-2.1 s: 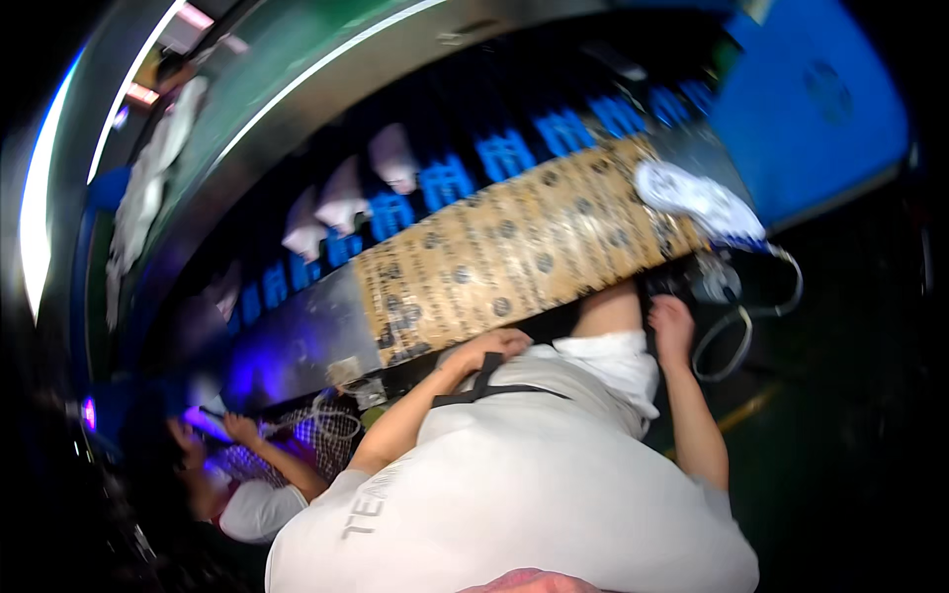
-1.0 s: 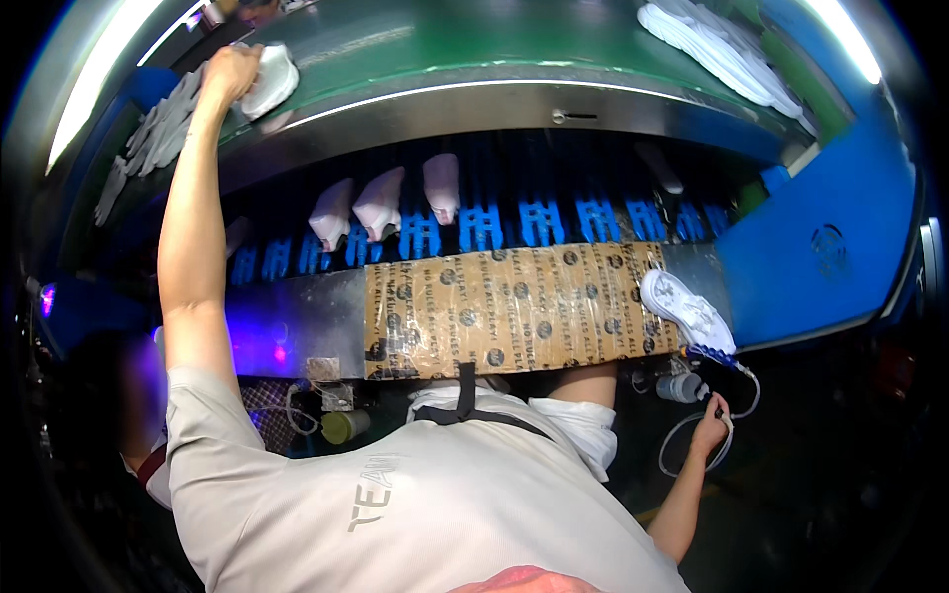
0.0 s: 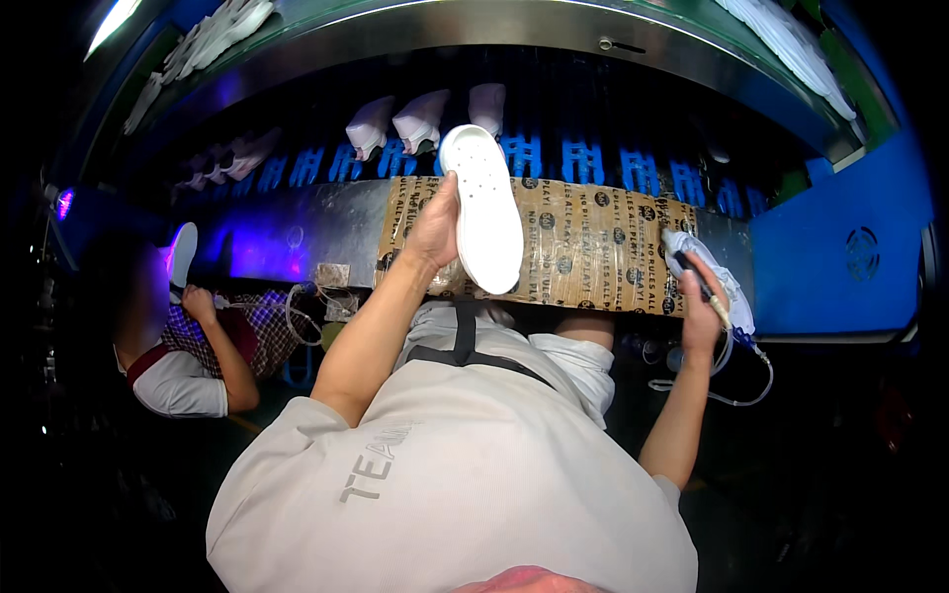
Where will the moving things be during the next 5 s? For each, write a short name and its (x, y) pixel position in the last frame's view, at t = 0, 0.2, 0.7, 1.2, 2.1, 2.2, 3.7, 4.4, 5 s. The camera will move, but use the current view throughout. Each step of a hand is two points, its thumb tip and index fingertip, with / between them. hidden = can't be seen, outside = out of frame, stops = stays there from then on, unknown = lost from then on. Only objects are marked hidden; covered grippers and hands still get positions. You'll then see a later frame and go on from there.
black-handled glue brush with hose: (697, 279) (622, 262) (546, 214) (521, 244) (520, 268) (518, 276) (572, 251) (616, 240) (600, 256)
white shoe sole: (483, 208) (503, 242) (513, 248) (496, 237) (473, 152) (477, 152) (475, 210) (407, 204) outside
left hand: (451, 170)/(485, 162) (464, 198)/(519, 199) (470, 204)/(520, 201) (452, 193)/(502, 186) (416, 102)/(487, 97) (423, 99)/(493, 96) (516, 162)/(499, 180) (389, 196)/(426, 185) outside
right hand: (685, 275)/(688, 255) (604, 262)/(606, 241) (530, 213)/(530, 191) (504, 246)/(493, 221) (499, 277)/(482, 257) (500, 287)/(483, 269) (559, 267)/(539, 239) (605, 245)/(605, 227) (592, 258)/(594, 243)

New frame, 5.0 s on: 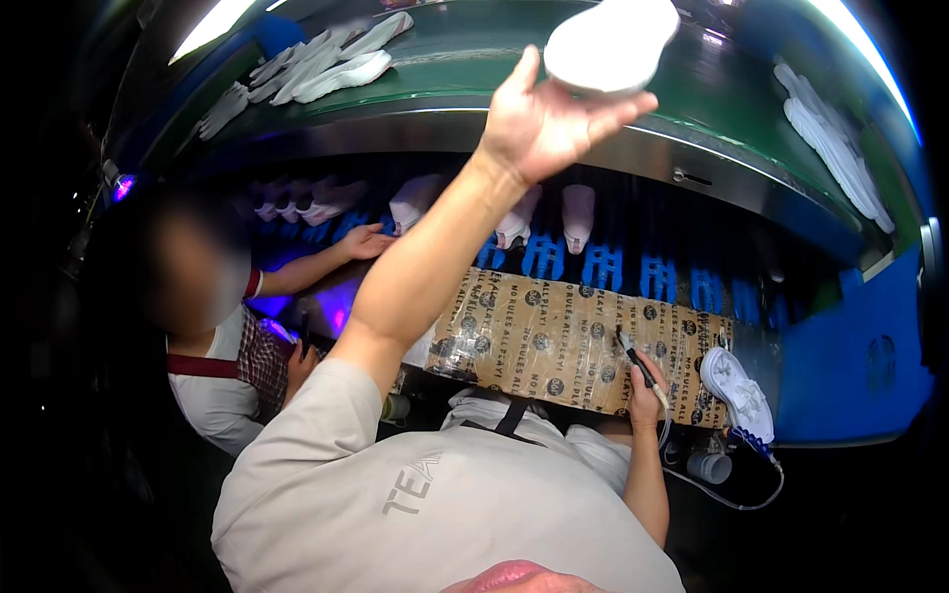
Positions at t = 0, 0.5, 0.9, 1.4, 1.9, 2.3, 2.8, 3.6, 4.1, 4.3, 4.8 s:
black-handled glue brush with hose: (641, 366) (634, 366) (636, 367) (637, 365) (647, 364) (590, 357) (546, 371) (551, 381) (574, 377) (597, 367) (618, 361)
white shoe sole: (611, 44) (633, 21) stops
white shoe sole: (342, 76) (342, 71) (349, 73) (440, 52) (485, 304) (515, 347) (524, 315) (554, 292) (534, 319) (527, 318) (519, 309)
left hand: (538, 59)/(617, 71) (416, 68)/(377, 51) (414, 70)/(373, 46) (420, 84)/(386, 77) (451, 253)/(497, 241) (489, 309)/(535, 315) (499, 274)/(547, 277) (571, 244)/(589, 265) (583, 289)/(572, 301) (572, 286)/(562, 301) (564, 277)/(555, 296)
right hand: (633, 367)/(636, 353) (627, 369)/(631, 354) (628, 368)/(631, 353) (628, 366)/(632, 352) (639, 363)/(641, 352) (576, 357)/(576, 340) (527, 371)/(519, 351) (540, 391)/(527, 373) (566, 383)/(552, 361) (577, 382)/(565, 362) (599, 369)/(594, 347)

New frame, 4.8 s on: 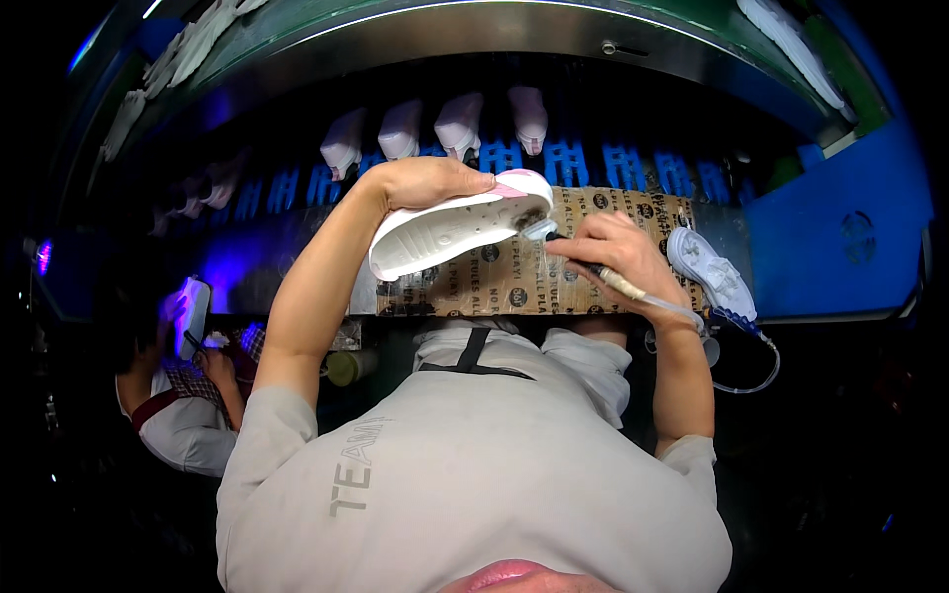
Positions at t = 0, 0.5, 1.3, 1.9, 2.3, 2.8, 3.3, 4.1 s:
black-handled glue brush with hose: (584, 259) (623, 249) (579, 275) (585, 267) (604, 253) (541, 218) (500, 276) (522, 298)
white shoe sole: (461, 227) outside stops
white shoe sole: hidden hidden outside (298, 3) (341, 88) (488, 252) (470, 235) (492, 189)
left hand: (502, 180)/(496, 203) outside (255, 12)/(259, 8) (303, 1)/(274, 9) (341, 89)/(335, 77) (443, 215)/(492, 203) (428, 194)/(480, 184) (467, 123)/(515, 135)
right hand: (565, 272)/(554, 249) (611, 259)/(610, 234) (568, 276)/(568, 259) (574, 268)/(573, 251) (596, 252)/(593, 240) (523, 224)/(518, 205) (490, 279)/(475, 257) (499, 310)/(483, 291)

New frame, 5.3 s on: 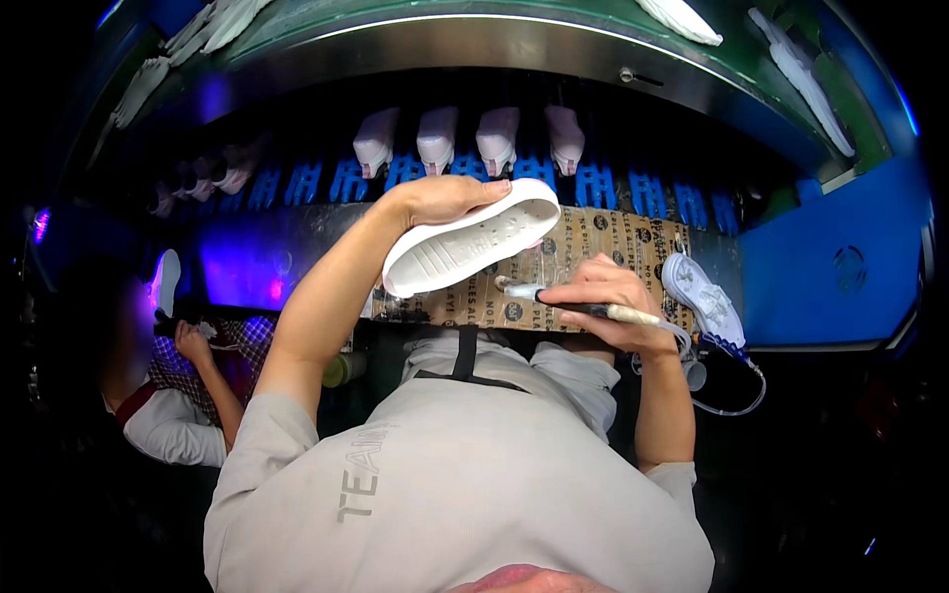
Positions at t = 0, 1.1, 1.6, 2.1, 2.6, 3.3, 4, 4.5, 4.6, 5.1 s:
black-handled glue brush with hose: (578, 304) (595, 289) (606, 269) (530, 230) (490, 304) (517, 296) (557, 289) (584, 273) (578, 286) (679, 266)
white shoe sole: (472, 240) hidden outside hidden hidden hidden hidden hidden hidden hidden
white shoe sole: hidden (236, 38) (227, 82) (469, 255) (457, 243) (468, 182) (487, 243) (466, 240) (462, 238) (538, 115)
left hand: (518, 186)/(509, 212) (221, 38)/(220, 41) (230, 88)/(227, 78) (425, 211)/(475, 200) (421, 197)/(475, 187) (438, 116)/(502, 126) (552, 193)/(531, 209) (529, 193)/(507, 209) (524, 192)/(504, 210) (532, 31)/(572, 56)
right hand: (561, 319)/(551, 295) (583, 300)/(580, 272) (601, 276)/(598, 252) (512, 237)/(506, 212) (474, 307)/(458, 285) (491, 325)/(475, 303) (530, 311)/(513, 287) (561, 295)/(544, 272) (566, 298)/(548, 277) (657, 275)/(660, 246)

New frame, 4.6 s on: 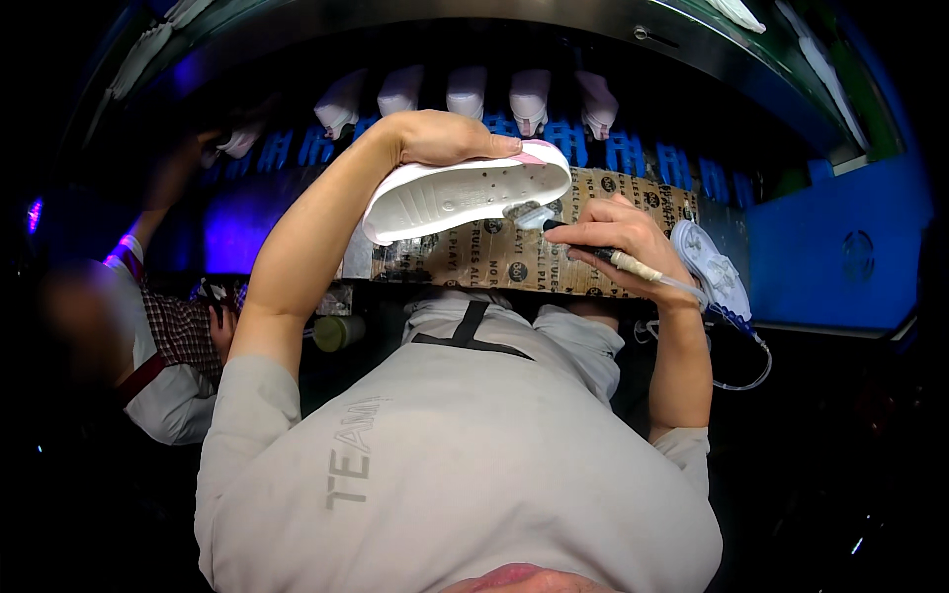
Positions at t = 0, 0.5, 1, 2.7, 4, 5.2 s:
black-handled glue brush with hose: (586, 246) (689, 231) (606, 238) (603, 228) (515, 286) (567, 246)
white shoe sole: (467, 194) (523, 75) outside stops
white shoe sole: hidden hidden hidden (476, 255) (461, 152) (477, 198)
left hand: (531, 149)/(509, 168) outside/(581, 14) outside (430, 201)/(483, 196) (406, 91)/(492, 91) (539, 149)/(517, 162)
right hand: (573, 258)/(555, 235) (666, 239)/(669, 209) (593, 241)/(594, 220) (598, 224)/(596, 209) (497, 292)/(481, 273) (548, 261)/(529, 235)

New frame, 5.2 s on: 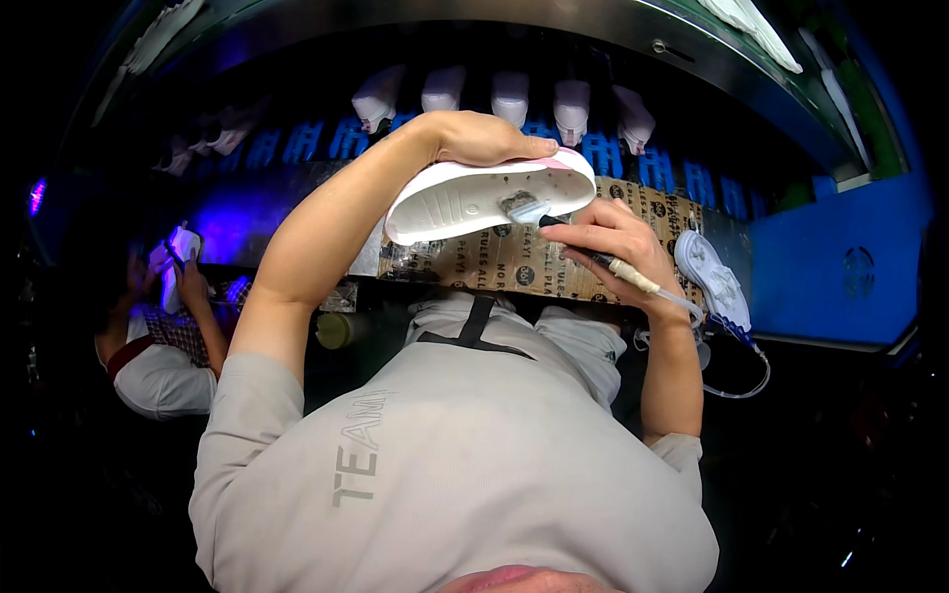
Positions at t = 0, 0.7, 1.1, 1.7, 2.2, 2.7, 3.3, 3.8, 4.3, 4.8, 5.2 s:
black-handled glue brush with hose: (584, 248) (645, 249) (645, 251) (595, 250) (590, 246) (589, 238) (625, 236) (542, 220) (531, 245) (544, 245) (556, 270)
white shoe sole: (491, 199) (494, 149) outside stops
white shoe sole: hidden hidden hidden hidden outside outside (447, 141) (500, 218) (487, 193) (479, 132) (537, 141)
left hand: (560, 152)/(535, 165) (537, 68)/(546, 98) outside outside outside outside (408, 100)/(459, 88) (459, 166)/(515, 166) (442, 136)/(511, 135) (426, 70)/(519, 80) (540, 60)/(577, 104)
right hand: (563, 262)/(548, 235) (619, 260)/(617, 227) (627, 251)/(633, 226) (583, 255)/(587, 235) (579, 245)/(581, 223) (580, 236)/(583, 217) (617, 234)/(612, 214) (527, 222)/(519, 198) (511, 244)/(501, 222) (519, 263)/(509, 235) (539, 296)/(521, 268)

